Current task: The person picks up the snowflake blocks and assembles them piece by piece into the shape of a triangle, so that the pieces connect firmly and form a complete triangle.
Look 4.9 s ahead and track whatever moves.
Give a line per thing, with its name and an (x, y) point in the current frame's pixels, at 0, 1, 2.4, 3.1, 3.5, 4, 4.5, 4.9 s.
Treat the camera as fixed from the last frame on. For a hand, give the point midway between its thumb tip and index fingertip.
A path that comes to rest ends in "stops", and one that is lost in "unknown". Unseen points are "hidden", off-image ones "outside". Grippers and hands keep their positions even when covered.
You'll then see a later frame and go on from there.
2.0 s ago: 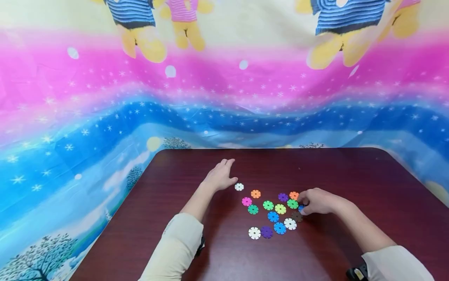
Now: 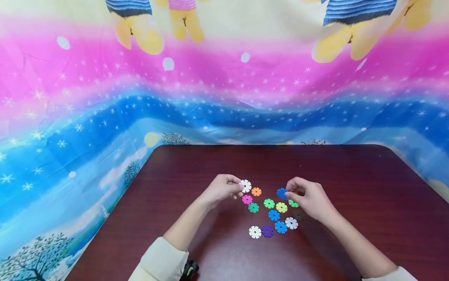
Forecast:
white snowflake block: (245, 186) (258, 200) (264, 206) (254, 201) stops
blue snowflake block: (283, 194) (271, 198) (273, 203) (265, 200) stops
brown snowflake block: (297, 215) (297, 215) (297, 215) (297, 215) (297, 215) (298, 213) (297, 209) (288, 202)
left hand: (245, 187) (258, 202) (265, 208) (256, 203) stops
right hand: (289, 195) (278, 199) (279, 206) (293, 201) (299, 217) (299, 217) (300, 207) (293, 201)

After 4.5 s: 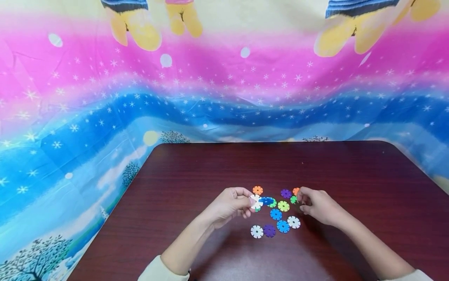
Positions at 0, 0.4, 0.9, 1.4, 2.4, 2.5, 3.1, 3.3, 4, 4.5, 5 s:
white snowflake block: (257, 201) (256, 202) (257, 204) (258, 205) (258, 208) (258, 208) (260, 207) (260, 206) (253, 209) (248, 206) (241, 202)
brown snowflake block: (300, 208) (291, 201) (283, 200) (280, 202) (279, 205) (279, 205) (280, 205) (279, 207) (274, 214) (267, 211) (260, 206)
left hand: (258, 204) (258, 205) (259, 206) (259, 208) (260, 210) (259, 210) (263, 209) (262, 206) (273, 209) (268, 209) (261, 204)
right hand: (302, 207) (295, 200) (288, 200) (285, 201) (283, 201) (282, 202) (283, 203) (285, 205) (279, 210) (294, 193) (297, 201)

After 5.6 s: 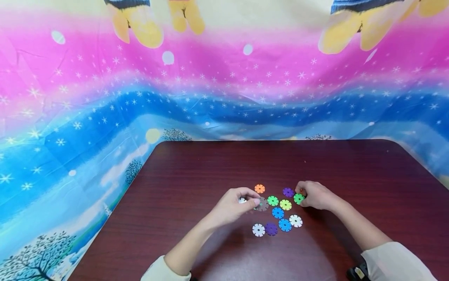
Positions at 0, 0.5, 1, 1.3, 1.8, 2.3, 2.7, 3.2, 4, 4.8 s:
brown snowflake block: (262, 205) (262, 204) (262, 203) (263, 203) (264, 204) (264, 202) (265, 203) (260, 202) (255, 198) (255, 198)
green snowflake block: (299, 199) (299, 194) (283, 196) (278, 200) (276, 201) (274, 201) (274, 200) (270, 199) (265, 194) (265, 194)
left hand: (262, 203) (263, 201) (263, 200) (264, 200) (264, 202) (265, 199) (267, 202) (262, 199) (257, 195) (257, 196)
right hand: (301, 201) (303, 193) (288, 197) (284, 201) (280, 204) (279, 203) (280, 204) (275, 201) (300, 191) (304, 191)

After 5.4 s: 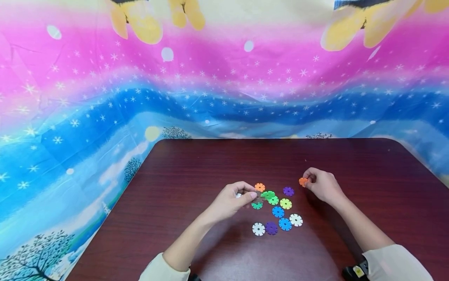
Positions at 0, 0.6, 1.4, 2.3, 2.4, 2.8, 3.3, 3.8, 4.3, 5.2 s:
white snowflake block: (239, 195) (239, 195) (239, 196) (241, 197) (241, 197) (238, 194) (251, 164) (269, 153) (262, 154) (251, 154)
blue snowflake block: hidden hidden hidden (243, 198) (244, 198) (243, 197) (258, 173) (271, 164) (264, 164) (253, 163)
brown snowflake block: (257, 197) (258, 198) (258, 198) (258, 198) (258, 198) (255, 198) (264, 181) (272, 174) (265, 172) (254, 171)
green snowflake block: (267, 194) (268, 194) (267, 195) (267, 197) (267, 197) (264, 199) (270, 188) (274, 182) (267, 180) (255, 179)
orange snowflake block: (304, 182) (290, 187) (281, 193) (278, 194) (278, 194) (276, 199) (276, 198) (276, 192) (269, 192) (256, 189)
left hand: (259, 195) (259, 195) (259, 196) (261, 196) (261, 197) (258, 193) (251, 180) (277, 196) (271, 194) (259, 193)
right hand: (308, 182) (292, 187) (283, 192) (280, 194) (280, 195) (281, 198) (280, 200) (281, 196) (281, 189) (297, 222)

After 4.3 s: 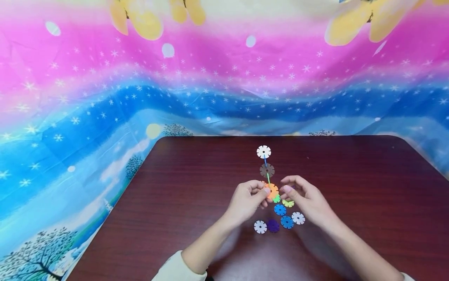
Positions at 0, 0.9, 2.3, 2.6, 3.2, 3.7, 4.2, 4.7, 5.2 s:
white snowflake block: (264, 151) (253, 152) (258, 157) (262, 158) (263, 160) (266, 160) (266, 163) (265, 160) (257, 157)
blue snowflake block: (266, 162) (254, 161) (258, 165) (263, 167) (264, 168) (266, 169) (266, 171) (265, 168) (257, 164)
brown snowflake block: (267, 170) (256, 169) (259, 174) (263, 176) (264, 177) (265, 177) (265, 180) (264, 177) (257, 173)
green snowflake block: (269, 179) (257, 177) (260, 181) (263, 183) (265, 185) (265, 186) (264, 188) (264, 184) (257, 181)
orange snowflake block: (271, 191) (259, 188) (261, 193) (264, 195) (265, 197) (264, 197) (263, 200) (264, 197) (257, 192)
white snowflake block: (298, 218) (297, 218) (288, 201) (284, 198) (279, 197) (276, 199) (275, 200) (275, 197) (268, 192)
left hand: (272, 192) (260, 191) (262, 196) (266, 197) (268, 198) (267, 198) (266, 201) (266, 198) (260, 194)
right hand: (283, 188) (299, 220) (293, 202) (288, 201) (284, 201) (282, 204) (280, 205) (279, 203) (293, 186)

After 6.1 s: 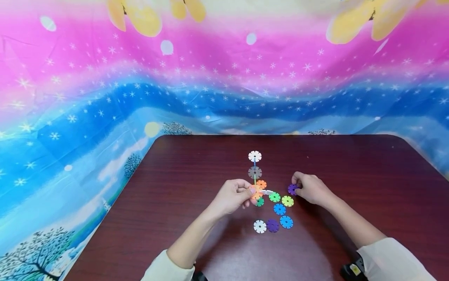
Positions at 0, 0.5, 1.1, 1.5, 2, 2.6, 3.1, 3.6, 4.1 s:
white snowflake block: (255, 156) (252, 157) (251, 155) (252, 156) (254, 157) (252, 157) (252, 156) (247, 154) (244, 154)
blue snowflake block: (255, 165) (252, 164) (252, 163) (252, 164) (254, 166) (253, 165) (252, 164) (248, 162) (245, 162)
brown snowflake block: (255, 173) (252, 172) (252, 171) (253, 172) (255, 173) (254, 173) (253, 172) (249, 170) (245, 170)
green snowflake block: (255, 181) (252, 180) (253, 180) (254, 181) (255, 182) (255, 181) (254, 180) (249, 178) (246, 178)
orange snowflake block: (256, 193) (253, 192) (254, 191) (254, 192) (256, 193) (255, 193) (255, 192) (251, 189) (248, 189)
white snowflake block: (266, 192) (264, 191) (264, 190) (265, 190) (266, 192) (266, 192) (266, 191) (261, 188) (257, 188)
purple snowflake block: (293, 189) (291, 187) (283, 189) (280, 189) (277, 192) (277, 191) (276, 191) (271, 188) (268, 188)
right hand: (298, 188) (296, 186) (287, 188) (284, 189) (281, 191) (280, 190) (280, 186) (281, 195) (287, 201)

